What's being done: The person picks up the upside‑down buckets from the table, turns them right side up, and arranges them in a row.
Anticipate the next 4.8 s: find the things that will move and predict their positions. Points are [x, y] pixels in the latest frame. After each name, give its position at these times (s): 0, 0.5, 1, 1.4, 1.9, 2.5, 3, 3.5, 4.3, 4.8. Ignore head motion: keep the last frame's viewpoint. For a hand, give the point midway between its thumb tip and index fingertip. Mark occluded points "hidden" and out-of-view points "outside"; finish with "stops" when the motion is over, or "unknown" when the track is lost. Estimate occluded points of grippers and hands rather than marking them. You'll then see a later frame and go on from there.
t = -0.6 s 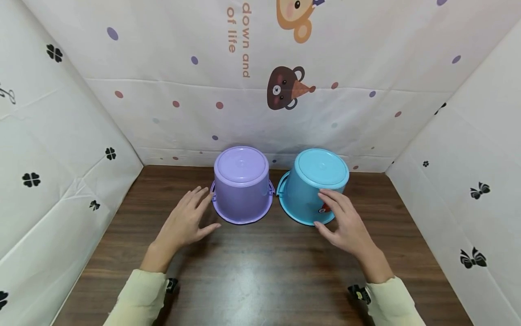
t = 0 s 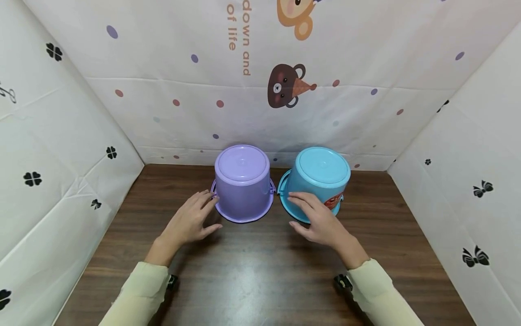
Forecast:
purple plastic bucket: [243, 184] [243, 184] [243, 184] [243, 184] [241, 183] [241, 183] [240, 183] [240, 181] [237, 177] [234, 175]
left hand: [219, 214] [220, 215] [219, 215] [217, 215] [214, 213] [212, 212] [213, 210] [214, 209] [211, 206] [206, 206]
right hand: [290, 213] [277, 217] [273, 214] [271, 213] [268, 213] [267, 211] [267, 208] [267, 208] [267, 201] [266, 200]

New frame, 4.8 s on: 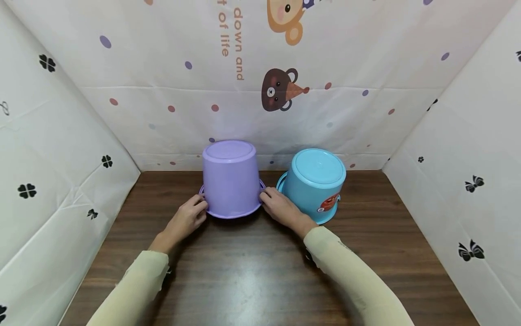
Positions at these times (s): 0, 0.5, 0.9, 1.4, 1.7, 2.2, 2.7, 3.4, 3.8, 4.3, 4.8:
purple plastic bucket: [231, 179] [229, 181] [231, 179] [233, 180] [234, 180] [236, 175] [236, 170] [237, 175] [236, 182] [234, 192] [232, 186]
left hand: [204, 211] [199, 212] [199, 210] [199, 210] [198, 210] [197, 206] [194, 201] [196, 192] [198, 185] [198, 176] [197, 165]
right hand: [263, 203] [261, 205] [263, 205] [267, 208] [268, 208] [271, 207] [271, 205] [274, 200] [274, 194] [271, 182] [266, 166]

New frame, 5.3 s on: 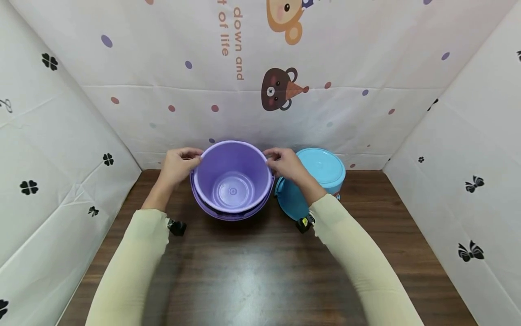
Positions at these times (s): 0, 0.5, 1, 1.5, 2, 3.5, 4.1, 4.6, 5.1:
left hand: [202, 156] [202, 152] [204, 152] [198, 151] [198, 164] [201, 164] [192, 152] [219, 160] [255, 181]
right hand: [266, 159] [263, 153] [264, 152] [268, 151] [269, 161] [269, 160] [280, 156] [322, 161] [342, 186]

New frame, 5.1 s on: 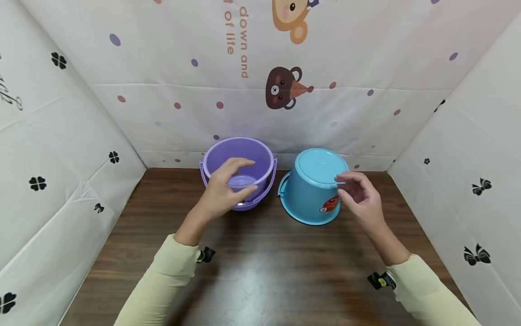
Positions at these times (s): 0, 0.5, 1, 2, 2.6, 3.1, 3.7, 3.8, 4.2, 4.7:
left hand: [258, 178] [286, 207] [291, 214] [285, 211] [288, 206] [288, 205] [286, 209] [287, 209] [290, 206] [291, 203]
right hand: [344, 186] [357, 200] [353, 208] [344, 212] [343, 210] [342, 208] [345, 208] [347, 208] [352, 208] [356, 208]

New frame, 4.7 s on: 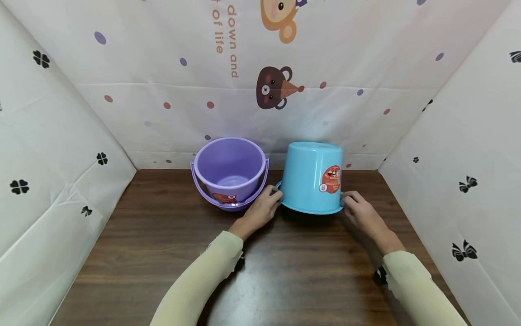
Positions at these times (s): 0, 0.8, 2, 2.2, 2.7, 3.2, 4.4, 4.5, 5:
blue plastic bucket: [313, 178] [314, 172] [315, 172] [317, 173] [318, 182] [319, 186] stops
left hand: [283, 203] [286, 201] [287, 188] [288, 186] [290, 178] [292, 170] [291, 162] stops
right hand: [347, 207] [354, 204] [360, 193] [361, 191] [361, 183] [361, 176] [354, 161] stops

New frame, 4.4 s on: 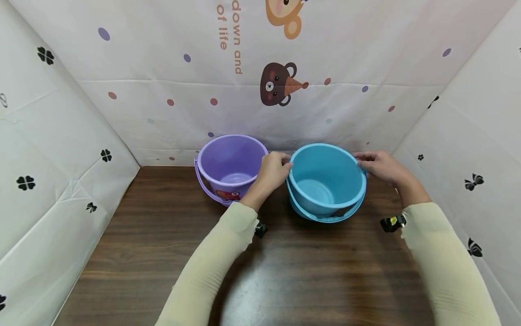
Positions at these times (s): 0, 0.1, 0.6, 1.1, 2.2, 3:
right hand: [358, 158] [358, 158] [356, 158] [371, 165] [363, 165] unknown

